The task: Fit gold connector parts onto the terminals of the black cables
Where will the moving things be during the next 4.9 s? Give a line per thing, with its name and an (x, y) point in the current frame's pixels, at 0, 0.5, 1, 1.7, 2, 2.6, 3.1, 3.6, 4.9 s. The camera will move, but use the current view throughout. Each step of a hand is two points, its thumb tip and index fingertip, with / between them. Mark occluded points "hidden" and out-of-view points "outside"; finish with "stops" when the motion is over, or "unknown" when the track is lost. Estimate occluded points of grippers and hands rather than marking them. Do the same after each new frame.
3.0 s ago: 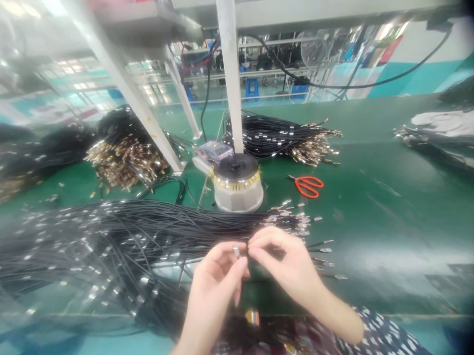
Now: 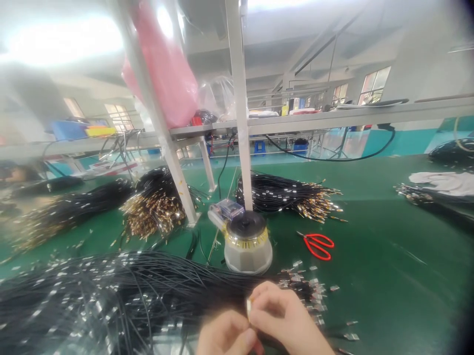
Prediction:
bunch of black cables with silver plugs: hidden hidden (287, 342) (287, 342) (247, 349) (269, 354) outside outside (195, 297)
right hand: (246, 317)/(251, 325) (281, 278)/(273, 281) (316, 283)/(311, 288) (321, 285)/(316, 291) (319, 286)/(315, 291) (335, 292)/(330, 295) (337, 291)/(333, 295) (351, 289)/(345, 291) (263, 338)/outside

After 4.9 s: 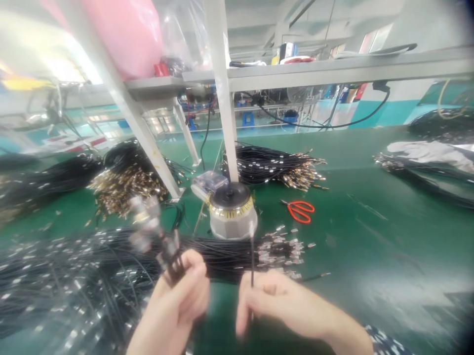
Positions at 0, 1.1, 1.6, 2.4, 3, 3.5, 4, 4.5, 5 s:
bunch of black cables with silver plugs: (173, 268) (213, 288) (214, 289) (214, 289) (216, 288) (215, 292) (218, 292) (211, 287) (208, 289)
left hand: (212, 261)/(209, 275) (243, 291)/(236, 292) (245, 293)/(241, 297) (246, 290)/(235, 292) (247, 292)/(236, 295) (243, 285)/(237, 291) (245, 285)/(238, 300) (245, 285)/(233, 291) (241, 283)/(242, 294)
right hand: (243, 296)/(233, 338) (241, 278)/(240, 286) (245, 281)/(250, 290) (245, 283)/(261, 271) (239, 279)/(257, 275) (236, 280)/(254, 273) (238, 279)/(255, 273) (241, 270)/(248, 264) (237, 274)/(256, 265)

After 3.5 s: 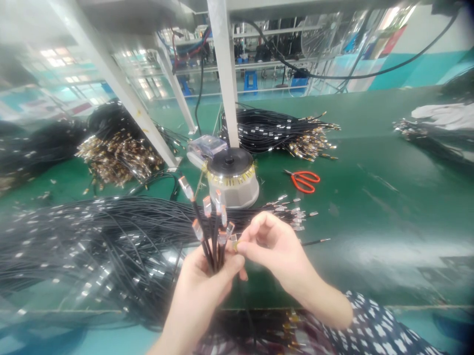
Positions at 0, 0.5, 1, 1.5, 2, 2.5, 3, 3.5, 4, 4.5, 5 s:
bunch of black cables with silver plugs: (214, 255) (218, 255) (210, 252) (207, 253) (217, 255) (231, 240) (199, 251) (215, 255) (207, 253) stops
left hand: (242, 250)/(236, 255) (244, 251)/(237, 263) (244, 250)/(232, 255) (240, 248)/(241, 258) (249, 261)/(249, 273) (248, 251)/(249, 256) (221, 242)/(223, 236) (248, 261)/(244, 262) (239, 252)/(235, 258) stops
right hand: (235, 246)/(253, 239) (237, 245)/(254, 239) (240, 237)/(248, 231) (236, 240)/(256, 232) (238, 253)/(251, 232) (257, 235)/(257, 234) (249, 219)/(250, 229) (244, 224)/(237, 242) (261, 191)/(257, 193) (252, 162)/(254, 168) (252, 166)/(256, 162)

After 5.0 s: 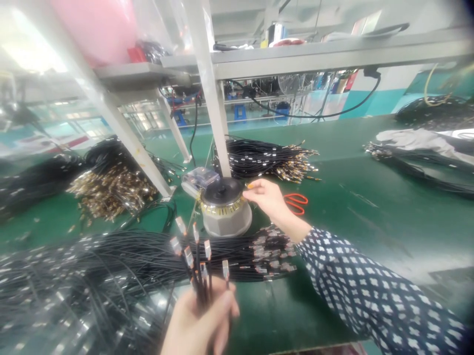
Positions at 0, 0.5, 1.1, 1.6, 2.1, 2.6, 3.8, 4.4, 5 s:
bunch of black cables with silver plugs: (202, 288) (203, 289) (202, 292) (206, 298) (206, 301) (200, 288) (201, 291) (211, 286) (219, 295)
left hand: (232, 288)/(231, 294) (233, 288)/(231, 294) (233, 284)/(228, 267) (234, 289)/(226, 270) (235, 291)/(227, 270) (229, 282)/(227, 278) (230, 285)/(228, 293) (241, 284)/(234, 291) (245, 306)/(248, 303)
right hand: (243, 194)/(247, 191) (243, 196)/(249, 188) (241, 259)/(247, 263) (234, 278)/(239, 283) (232, 276)/(237, 283) (230, 280)/(240, 293) (232, 274)/(235, 284) (229, 275)/(235, 284) (239, 284)/(234, 291)

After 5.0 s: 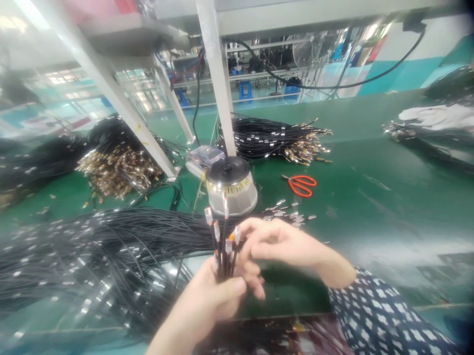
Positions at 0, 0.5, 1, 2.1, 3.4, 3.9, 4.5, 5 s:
bunch of black cables with silver plugs: (225, 265) (198, 256) (214, 262) (216, 269) (213, 254) (219, 266) (212, 258) (212, 258)
left hand: (251, 276)/(253, 273) (229, 248)/(235, 253) (242, 257)/(230, 241) (245, 262)/(238, 247) (238, 252)/(235, 250) (248, 267)/(236, 258) (240, 258)/(233, 262) (240, 255)/(239, 266)
right hand: (246, 256)/(241, 262) (243, 252)/(250, 255) (250, 240)/(263, 232) (242, 253)/(255, 242) (240, 254)/(251, 247) (245, 253)/(252, 250) (240, 248)/(242, 248) (235, 243)/(242, 255)

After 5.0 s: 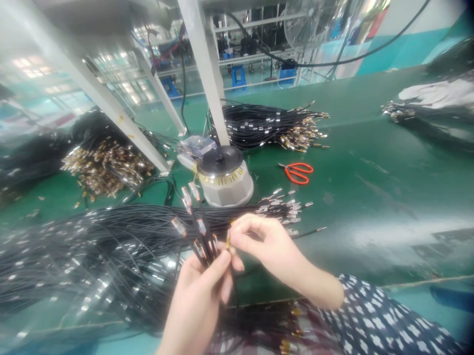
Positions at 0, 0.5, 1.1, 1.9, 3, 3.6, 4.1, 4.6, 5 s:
bunch of black cables with silver plugs: (206, 251) (212, 250) (214, 250) (211, 250) (214, 249) (215, 248) (210, 243) (210, 243) (214, 250)
left hand: (235, 247)/(235, 258) (236, 246)/(231, 251) (242, 250)/(239, 265) (238, 248)/(243, 250) (239, 250)/(237, 237) (238, 246)/(236, 240) (232, 242)/(232, 241) (232, 243)/(230, 237) (236, 249)/(230, 235)
right hand: (228, 236)/(237, 247) (228, 235)/(235, 244) (230, 248)/(235, 249) (238, 236)/(241, 243) (240, 237)/(254, 230) (240, 238)/(250, 231) (243, 217)/(239, 221) (236, 236)/(238, 241) (241, 241)/(243, 248)

